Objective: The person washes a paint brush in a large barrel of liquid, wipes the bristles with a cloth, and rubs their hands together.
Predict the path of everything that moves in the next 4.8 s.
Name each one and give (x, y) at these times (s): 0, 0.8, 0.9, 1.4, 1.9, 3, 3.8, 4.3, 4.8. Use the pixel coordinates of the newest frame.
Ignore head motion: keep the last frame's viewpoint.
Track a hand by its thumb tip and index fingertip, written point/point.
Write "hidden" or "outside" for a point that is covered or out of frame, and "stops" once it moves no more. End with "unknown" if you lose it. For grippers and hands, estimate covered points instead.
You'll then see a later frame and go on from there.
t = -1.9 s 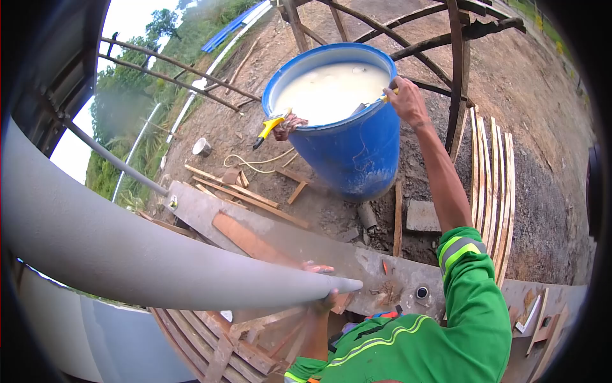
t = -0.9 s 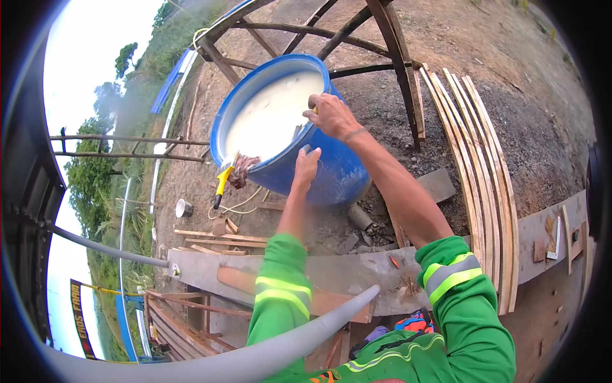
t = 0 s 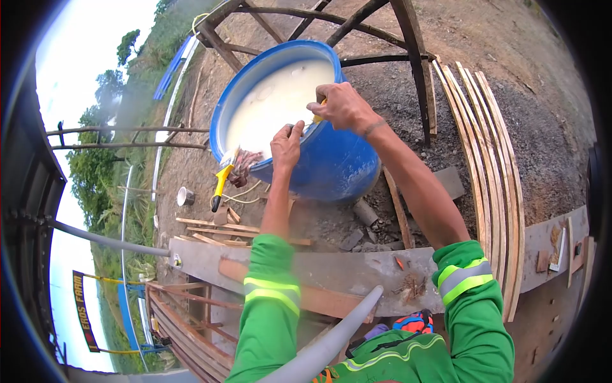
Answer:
small paint roller with yellow handle: (316, 119) (305, 127) (306, 127) (307, 129) (309, 126) (299, 120) (298, 123) stops
left hand: (302, 123)/(300, 138) (292, 125)/(293, 125) (290, 119)/(292, 117) (300, 107)/(297, 104) (315, 99)/(307, 84) (311, 123)/(306, 120) (309, 135)/(298, 115) (285, 209)/(290, 207) (202, 242)/(208, 237)
right hand: (315, 107)/(323, 106) (308, 127)/(316, 124) (310, 126)/(318, 123) (309, 136)/(314, 126) (316, 132)/(317, 103) (323, 106)/(320, 110) (367, 154)/(365, 145) (418, 276)/(420, 271) (382, 322)/(382, 328)

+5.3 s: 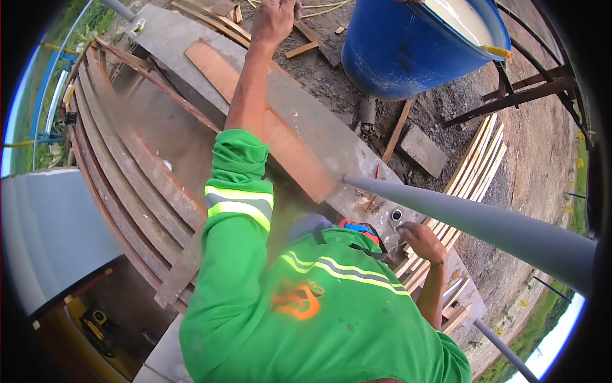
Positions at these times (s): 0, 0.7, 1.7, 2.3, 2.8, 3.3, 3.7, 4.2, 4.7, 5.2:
left hand: outside/(295, 10) (272, 138)/(279, 144) (216, 201)/(213, 204) (222, 201)/(213, 192) (256, 124)/(254, 133) outside outside outside outside outside
right hand: (403, 233)/(402, 229) (450, 197)/(433, 186) (545, 155)/(492, 155) (476, 144)/(462, 162) (469, 247)/(454, 254) (455, 80)/(447, 90) (447, 33)/(439, 34) outside outside/(428, 1) outside

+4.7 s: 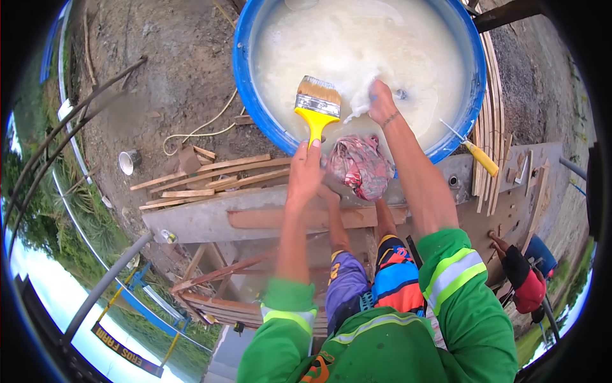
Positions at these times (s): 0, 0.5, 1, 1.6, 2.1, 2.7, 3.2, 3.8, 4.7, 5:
wide yellow paint brush: (317, 117) (337, 114) (326, 120) (328, 114) (330, 113) (318, 119) (330, 119) (327, 128) (320, 127) (326, 124)
left hand: (315, 142)/(321, 145) (340, 142)/(341, 151) (322, 142)/(325, 153) (325, 139)/(320, 148) (328, 139)/(322, 148) (312, 140)/(320, 147) (327, 145)/(325, 157) (321, 154)/(324, 164) (323, 158)/(321, 160) (323, 158)/(313, 145)
right hand: (367, 72)/(358, 76) (330, 71)/(337, 82) (356, 80)/(351, 79) (353, 76)/(353, 75) (316, 76)/(310, 72) (345, 76)/(340, 78) (343, 73)/(344, 80) (354, 79)/(356, 83) (367, 80)/(361, 82) (351, 65)/(339, 69)

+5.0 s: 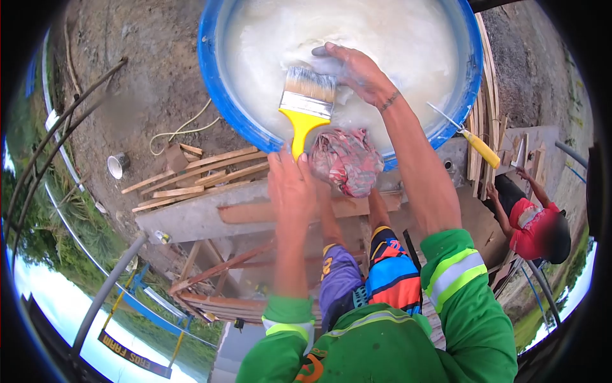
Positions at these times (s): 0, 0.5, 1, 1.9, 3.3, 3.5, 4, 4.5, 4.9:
wide yellow paint brush: (304, 117) (327, 133) (320, 135) stops
left hand: (301, 157)/(289, 142) (328, 173)/(314, 157) (327, 174)/(313, 156) (324, 174)/(309, 156) (325, 170)/(310, 154) (327, 171)/(313, 162) (325, 172)/(311, 157) stops
right hand: (328, 49)/(316, 55) (308, 73)/(309, 83) (304, 86)/(314, 95) (342, 64)/(337, 64) (317, 92)/(323, 99) (335, 78)/(341, 79) (319, 92)/(321, 88) (337, 65)/(325, 83) (327, 80)/(333, 89)

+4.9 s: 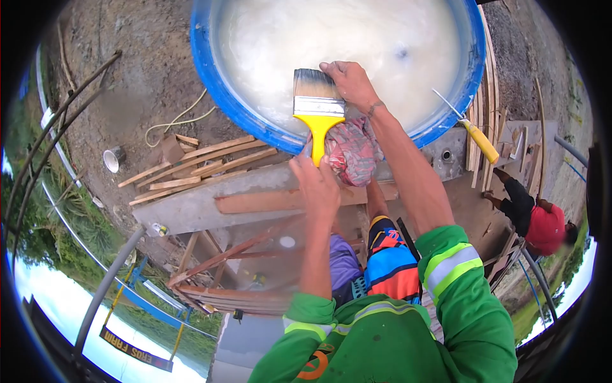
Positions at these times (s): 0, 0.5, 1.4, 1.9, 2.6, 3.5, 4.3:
right hand: (325, 66)/(331, 75) (338, 44)/(322, 44) (294, 70)/(304, 70) (356, 44)/(342, 44) (365, 76)/(368, 73) (356, 60)/(361, 61) (334, 59)/(341, 65)

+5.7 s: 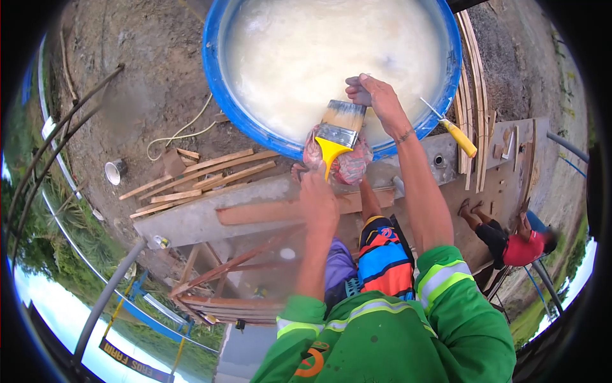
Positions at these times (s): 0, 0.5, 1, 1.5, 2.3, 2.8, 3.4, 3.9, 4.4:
wide yellow paint brush: (334, 145) (333, 146) (332, 145) (331, 144) (330, 144) (330, 144) (323, 136) (282, 152) (272, 189)
crumpled red and grey cloth: (343, 157) (343, 157) (343, 157) (343, 157) (343, 157) (343, 157) (343, 157) (329, 151) (332, 156)
left hand: (327, 182)/(321, 165) (333, 184)/(323, 166) (329, 183)/(323, 163) (331, 184)/(323, 166) (328, 184)/(321, 167) (328, 183)/(324, 172) (330, 177)/(316, 168) (290, 194)/(289, 183) (278, 233)/(288, 213)
right hand: (361, 76)/(349, 85) (346, 82)/(349, 82) (330, 84)/(336, 90) (336, 96)/(335, 98) (382, 78)/(378, 84) (357, 111)/(355, 103) (357, 80)/(338, 78) (327, 160)/(326, 137) (355, 144)/(353, 135)

